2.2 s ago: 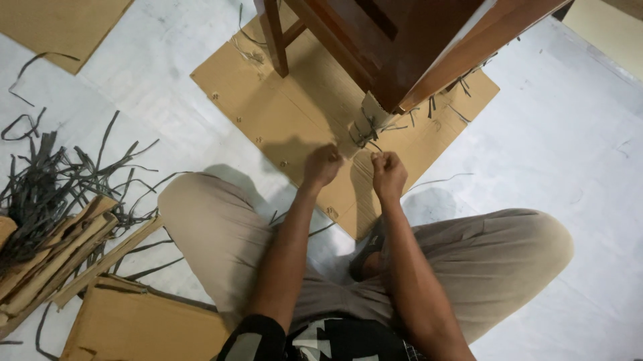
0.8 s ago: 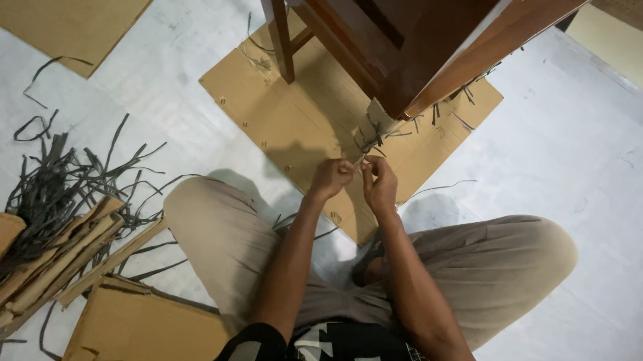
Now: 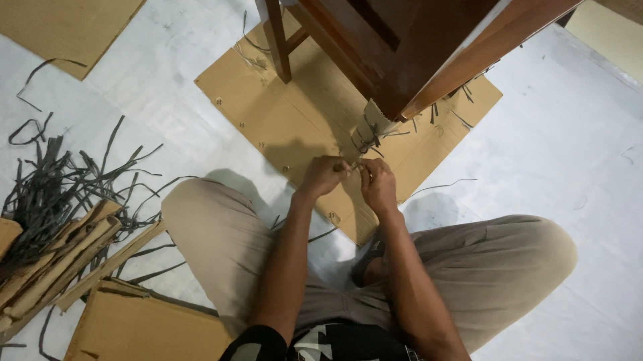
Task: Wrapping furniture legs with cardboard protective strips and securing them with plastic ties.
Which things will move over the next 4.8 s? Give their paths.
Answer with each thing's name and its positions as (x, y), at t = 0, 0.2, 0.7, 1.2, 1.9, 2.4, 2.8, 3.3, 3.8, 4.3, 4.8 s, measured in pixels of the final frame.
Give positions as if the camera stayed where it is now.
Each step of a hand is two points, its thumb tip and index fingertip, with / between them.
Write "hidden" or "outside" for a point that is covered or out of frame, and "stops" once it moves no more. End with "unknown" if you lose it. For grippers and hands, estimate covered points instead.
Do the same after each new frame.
black plastic tie: (358, 161) (358, 160) (359, 156) (359, 156) (359, 157) (362, 154) (365, 153) (363, 154) (354, 148) stops
left hand: (345, 174)/(348, 170) (346, 168)/(346, 164) (354, 156)/(353, 161) (358, 161)/(355, 168) (352, 168)/(354, 162) (351, 158)/(354, 157) (350, 149)/(352, 151) (349, 148)/(350, 148) (327, 160)/(326, 157) (301, 167)/(302, 163) (277, 170)/(276, 166)
right hand: (361, 168)/(358, 165) (363, 167)/(361, 163) (360, 166)/(361, 163) (362, 164)/(361, 164) (361, 168)/(359, 164) (366, 166)/(364, 162) (371, 166)/(372, 166) (364, 174)/(366, 173) (338, 202)/(339, 200) (322, 228)/(322, 216) (314, 203)/(320, 200)

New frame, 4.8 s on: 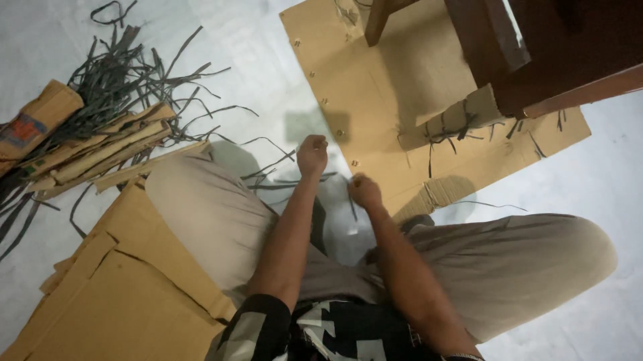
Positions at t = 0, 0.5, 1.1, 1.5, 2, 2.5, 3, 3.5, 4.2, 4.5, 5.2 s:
black plastic tie: (352, 201) (369, 180) (388, 184) (391, 185) (402, 184) (403, 153) (384, 155) (377, 149) (374, 155) (378, 153) (372, 153)
left hand: (323, 145)/(323, 140) (364, 157)/(364, 161) (394, 166)/(392, 167) (394, 167)/(393, 166) (385, 142)/(375, 139) (380, 146)/(379, 150) (386, 152)/(390, 150) (365, 138)/(360, 138) (363, 154)/(358, 158) (365, 154)/(360, 156) (367, 157)/(365, 156)
right hand: (349, 188)/(354, 186) (373, 170)/(371, 166) (389, 178)/(389, 176) (394, 175)/(393, 176) (425, 184)/(421, 191) (400, 159)/(402, 155) (383, 166)/(386, 156) (393, 158)/(391, 154) (380, 164)/(382, 165) (396, 162)/(397, 158) (373, 163)/(369, 166)

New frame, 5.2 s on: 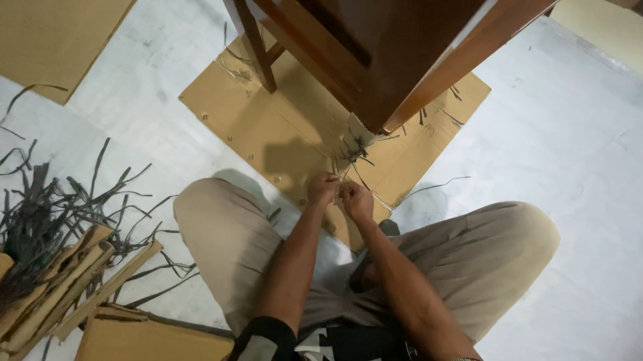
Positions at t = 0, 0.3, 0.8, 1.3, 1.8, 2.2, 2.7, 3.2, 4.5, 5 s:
left hand: (338, 182)/(336, 181) (342, 181)/(340, 179) (343, 184)/(341, 179) (336, 188)/(340, 183) (338, 177)/(336, 180) (341, 172)/(342, 175) (345, 177)/(344, 173) (340, 179)/(338, 182) (328, 172)/(326, 174) (345, 185)/(344, 179)
right hand: (345, 188)/(342, 192) (343, 195)/(340, 196) (351, 178)/(351, 178) (344, 176)/(346, 176) (343, 180)/(344, 182) (347, 178)/(347, 180) (346, 178)/(347, 175) (349, 180)/(348, 180) (364, 179)/(366, 182) (343, 189)/(346, 191)

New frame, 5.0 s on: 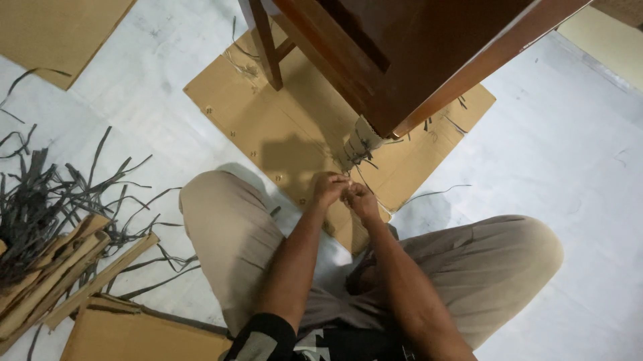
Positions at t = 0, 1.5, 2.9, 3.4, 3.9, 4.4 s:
left hand: (348, 185)/(348, 180) (334, 166)/(339, 171) (344, 182)/(343, 175) (342, 181)/(340, 175) (336, 173)/(336, 169) (338, 177)/(339, 174)
right hand: (346, 190)/(349, 192) (351, 179)/(352, 180) (349, 180)/(348, 180) (348, 180)/(347, 180) (352, 180)/(359, 177) (355, 179)/(358, 176)

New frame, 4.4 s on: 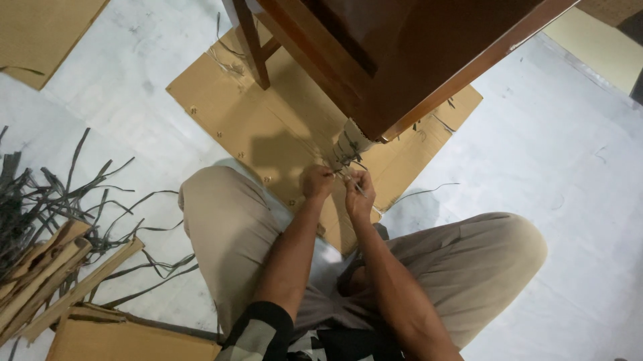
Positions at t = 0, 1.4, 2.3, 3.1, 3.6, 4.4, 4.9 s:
brown wooden chair: (394, 62) (394, 62) (386, 59) (416, 26) (424, 41) (409, 25) (400, 49)
flat cardboard sheet with holes: (310, 128) (310, 128) (310, 128) (310, 128) (310, 128) (323, 135) (339, 149)
left hand: (330, 175)/(331, 171) (315, 117)/(318, 107) (346, 152)/(341, 122) (274, 42)/(262, 19) outside (226, 10)/(237, 6) (259, 108)/(268, 104)
right hand: (348, 177)/(351, 174) (431, 116)/(441, 101) (409, 132)/(453, 109) (445, 106)/(470, 70) (406, 144)/(449, 120) (457, 103)/(482, 78) (504, 99)/(524, 90)

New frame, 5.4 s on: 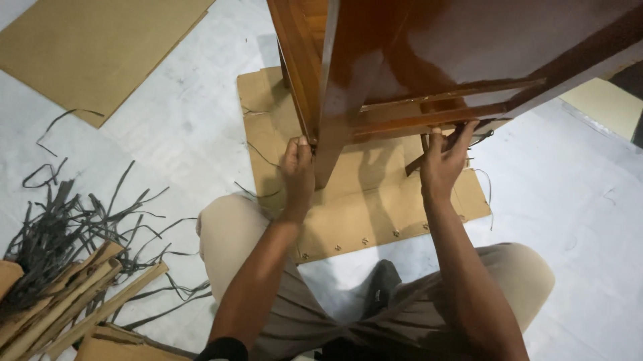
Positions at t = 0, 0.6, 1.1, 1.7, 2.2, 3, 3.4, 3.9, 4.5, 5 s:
brown wooden chair: (402, 80) (415, 85) (416, 95) (423, 105) (367, 122) stops
flat cardboard sheet with holes: (362, 170) (374, 172) (372, 175) (374, 183) (359, 187) stops
curved black plastic tie: (264, 157) (264, 157) (264, 157) (264, 157) (317, 236) (305, 270) (255, 285) (209, 302) (226, 292) (226, 292)
left hand: (303, 140)/(311, 150) (338, 143)/(343, 151) (382, 182)/(383, 181) (374, 201)/(373, 190) (322, 233)/(321, 228) (289, 269)/(287, 266) (254, 268)/(259, 266) (210, 293)/(214, 290) (167, 312)/(163, 311) (149, 334)/(135, 339)
right hand: (435, 134)/(474, 123) (487, 107)/(498, 96) (501, 104)/(499, 97) (450, 159)/(445, 160) (341, 230)/(341, 236) (317, 239)/(316, 233) (255, 275)/(253, 273) (223, 309)/(228, 307) (261, 306)/(260, 299) (256, 299)/(258, 293)

